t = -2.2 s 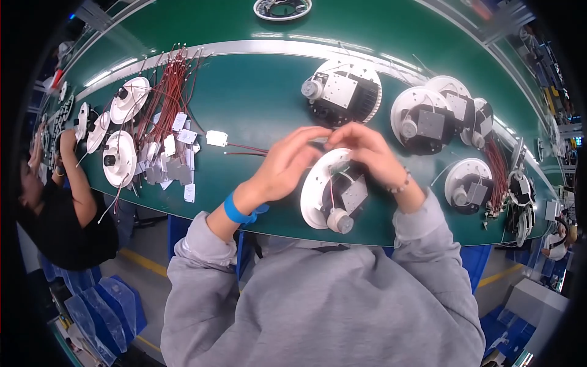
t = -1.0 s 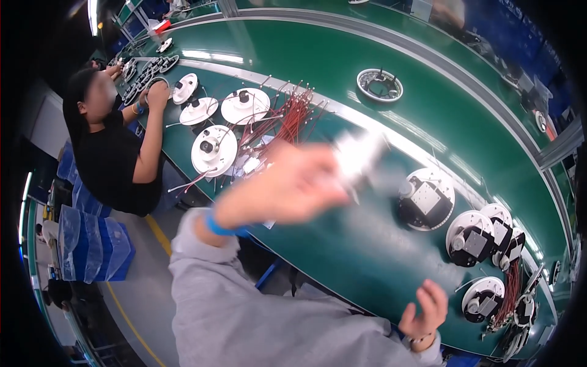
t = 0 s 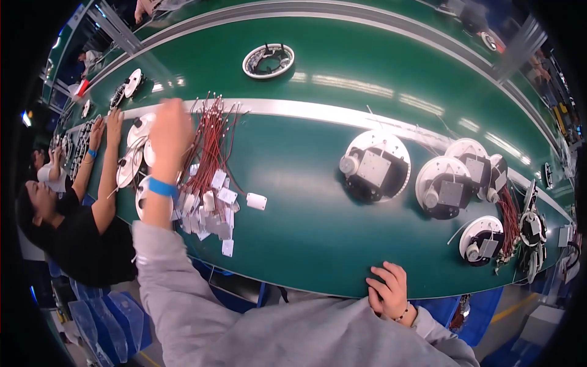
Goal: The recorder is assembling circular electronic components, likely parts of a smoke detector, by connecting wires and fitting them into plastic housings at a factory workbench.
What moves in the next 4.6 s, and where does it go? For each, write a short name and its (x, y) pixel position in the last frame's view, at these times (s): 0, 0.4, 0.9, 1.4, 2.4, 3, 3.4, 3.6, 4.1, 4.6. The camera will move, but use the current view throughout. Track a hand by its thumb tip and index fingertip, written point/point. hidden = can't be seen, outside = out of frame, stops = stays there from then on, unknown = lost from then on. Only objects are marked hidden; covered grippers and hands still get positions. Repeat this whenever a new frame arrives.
white round housing with motor and black bracket: (376, 166) (376, 166) (376, 166) (376, 166) (376, 166) (376, 166) (376, 166) (376, 166) (376, 166) (361, 198)
red wire with flat white plate: hidden hidden hidden hidden (317, 93) (425, 164) (409, 242) (414, 230) (380, 218) (389, 238)
red wire with small circuit board: hidden hidden hidden (504, 216) hidden (420, 169) (409, 242) (414, 230) (392, 215) (398, 239)
left hand: (177, 116)/(171, 117) (234, 163)/(218, 167) (214, 148)/(208, 152) (195, 138)/(205, 136) (330, 126)/(344, 123) (383, 204)/(393, 195) (390, 249)/(396, 248) (389, 251)/(396, 250) (342, 152)/(343, 139) (356, 157)/(371, 153)
right hand: (374, 288)/(372, 282) (380, 288)/(376, 285) (478, 262)/(480, 257) (504, 234)/(505, 233) (561, 220)/(560, 214) (395, 223)/(392, 214) (444, 215)/(435, 224) (438, 190)/(423, 198) (401, 141)/(395, 147) (397, 169)/(394, 175)

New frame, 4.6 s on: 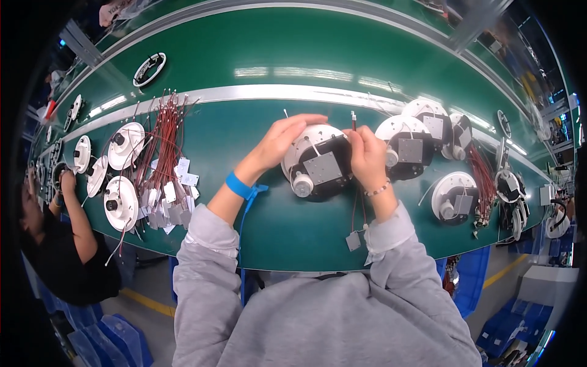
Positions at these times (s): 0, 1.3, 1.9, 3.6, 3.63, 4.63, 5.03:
white round housing with motor and black bracket: (317, 162) (314, 172) (312, 174) (310, 173) (310, 173) (323, 164) (326, 163)
red wire with flat white plate: (354, 202) (329, 165) (309, 164) (307, 167) (305, 168) (309, 173) (312, 171)
red wire with small circuit board: (363, 202) (329, 165) (309, 164) (307, 167) (305, 168) (309, 173) (312, 171)
left hand: (305, 121)/(322, 118) (297, 159)/(302, 159) (299, 161)/(303, 161) (301, 167)/(301, 168) (300, 170)/(299, 171) (305, 179)/(300, 177) (308, 180)/(300, 178)
right hand: (351, 130)/(349, 138) (322, 156)/(314, 146) (323, 161)/(330, 158) (313, 166)/(319, 164) (313, 168)/(318, 165) (315, 175)/(318, 173) (318, 174)/(320, 173)

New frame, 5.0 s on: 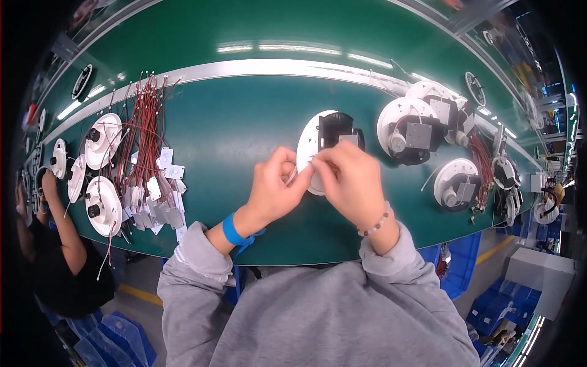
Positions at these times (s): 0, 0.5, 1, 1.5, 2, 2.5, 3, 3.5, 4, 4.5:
red wire with flat white plate: (313, 159) (314, 156) (313, 152) hidden hidden hidden hidden (366, 144) (316, 154) (327, 161)
red wire with small circuit board: (313, 159) (314, 159) (314, 154) hidden hidden hidden hidden (345, 180) (316, 156) (327, 163)
left hand: (308, 169)/(299, 166) (306, 164)/(306, 154) (306, 161)/(306, 153) (307, 165)/(310, 150) (293, 156)/(306, 149) (290, 142)/(296, 145) (292, 148)/(295, 149) (285, 145)/(288, 140) (294, 149)/(298, 142) (305, 158)/(309, 155)
right hand: (321, 162)/(324, 161) (325, 145)/(325, 145) (326, 154)/(326, 152) (317, 163)/(313, 158) (321, 158)/(314, 156) (318, 152)/(315, 148) (316, 156)/(319, 153) (435, 177)/(433, 166) (325, 154)/(331, 152) (330, 165)/(333, 167)

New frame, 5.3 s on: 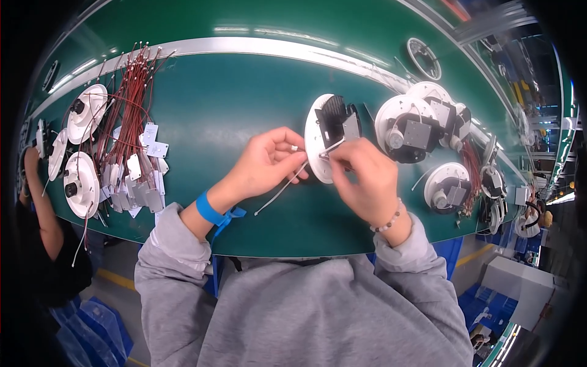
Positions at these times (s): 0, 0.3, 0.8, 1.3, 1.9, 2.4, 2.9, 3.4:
white round housing with motor and black bracket: (332, 136) (332, 138) (331, 136) (331, 137) (329, 137) (342, 151) (331, 154) (321, 172)
red wire with flat white plate: (326, 156) (325, 160) (321, 159) (322, 158) (341, 158) (250, 130) (228, 127) hidden
red wire with small circuit board: (326, 158) (325, 160) (321, 161) (322, 159) (336, 158) (257, 131) (233, 128) hidden
left hand: (302, 154)/(304, 149) (305, 165)/(312, 148) (306, 167)/(318, 148) (306, 162)/(316, 153) (290, 151)/(297, 146) (187, 150)/(192, 130) (332, 141)/(320, 106) (314, 181)/(304, 168)
right hand: (339, 159)/(340, 156) (338, 166)/(337, 166) (331, 162)/(331, 160) (338, 167)/(330, 160) (309, 112)/(306, 101) (334, 110)/(344, 116) (329, 106)/(340, 114) (341, 131)/(335, 117)

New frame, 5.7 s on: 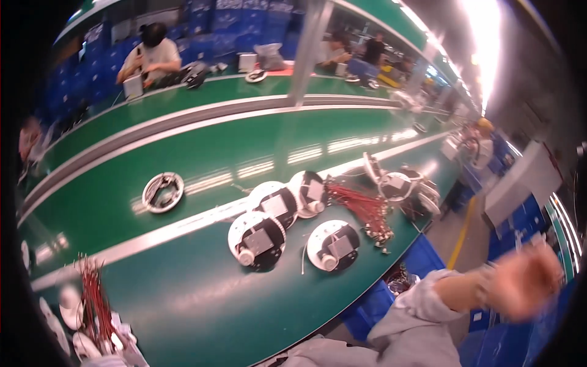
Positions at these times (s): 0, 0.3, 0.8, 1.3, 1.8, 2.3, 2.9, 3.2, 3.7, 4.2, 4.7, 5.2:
white round housing with motor and black bracket: (257, 240) (257, 240) (257, 240) (257, 240) (257, 240) (257, 240) (257, 240) (257, 240) (257, 240) (230, 296) (223, 296) (209, 314)
red wire with flat white plate: hidden hidden hidden hidden (98, 297) (93, 292) (121, 286) (222, 285) (301, 234) (266, 266) (258, 247) (202, 285)
red wire with small circuit board: hidden (380, 209) (433, 178) (405, 147) (381, 163) (317, 259) (256, 320) (222, 292) (303, 233) (266, 266) (258, 247) (202, 285)
left hand: (143, 264)/(136, 260) (167, 233)/(159, 224) (155, 270)/(146, 255) outside/(174, 362) (113, 297)/(106, 305) (90, 292)/(97, 300) (131, 301)/(129, 302) (234, 335)/(231, 334) (236, 269)/(229, 254) (217, 273)/(211, 247) (218, 277)/(212, 267) (196, 287)/(206, 277)
right hand: (534, 269)/(539, 260) (384, 216)/(388, 214) (429, 178)/(422, 179) (418, 154)/(417, 150) (388, 170)/(381, 166) (324, 237)/(317, 243) (255, 288)/(249, 297) (226, 280)/(215, 283) (293, 213)/(300, 209) (253, 260)/(252, 261) (259, 244)/(253, 238) (219, 291)/(212, 281)

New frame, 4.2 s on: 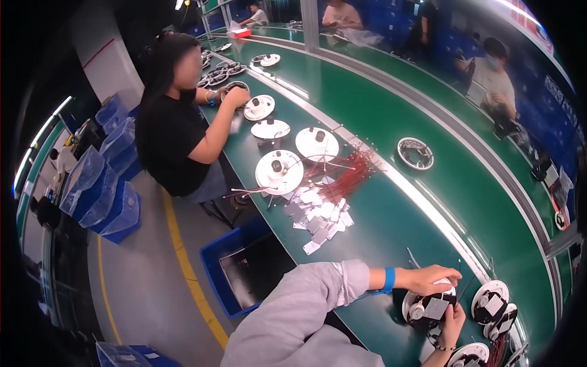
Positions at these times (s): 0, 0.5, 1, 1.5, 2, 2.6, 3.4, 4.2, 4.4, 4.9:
white round housing with motor and black bracket: (429, 304) (434, 301) (435, 302) (435, 302) (435, 302) (437, 297) stops
red wire with flat white plate: (447, 317) (469, 306) (433, 279) (432, 280) (427, 286) (434, 293) (420, 296) (429, 296) (428, 295) hidden
red wire with small circuit board: (447, 317) (469, 306) (433, 279) (431, 281) (426, 287) (433, 294) (420, 296) (429, 296) (428, 295) hidden
left hand: (447, 288)/(462, 273) (433, 286)/(438, 276) (427, 274)/(435, 277) (427, 257)/(422, 270) (424, 265)/(413, 275) (425, 279)/(428, 283) (429, 275)/(423, 287) (427, 280)/(422, 286) (426, 282)/(422, 287) (425, 284)/(425, 291)
right hand: (450, 305)/(447, 304) (472, 306)/(474, 299) (438, 296)/(443, 287) (443, 299)/(444, 294) (442, 309)/(439, 303) (442, 294)/(444, 292) (429, 296)/(431, 290) (435, 306)/(438, 299) (429, 305)/(433, 300) (428, 309)/(433, 298)

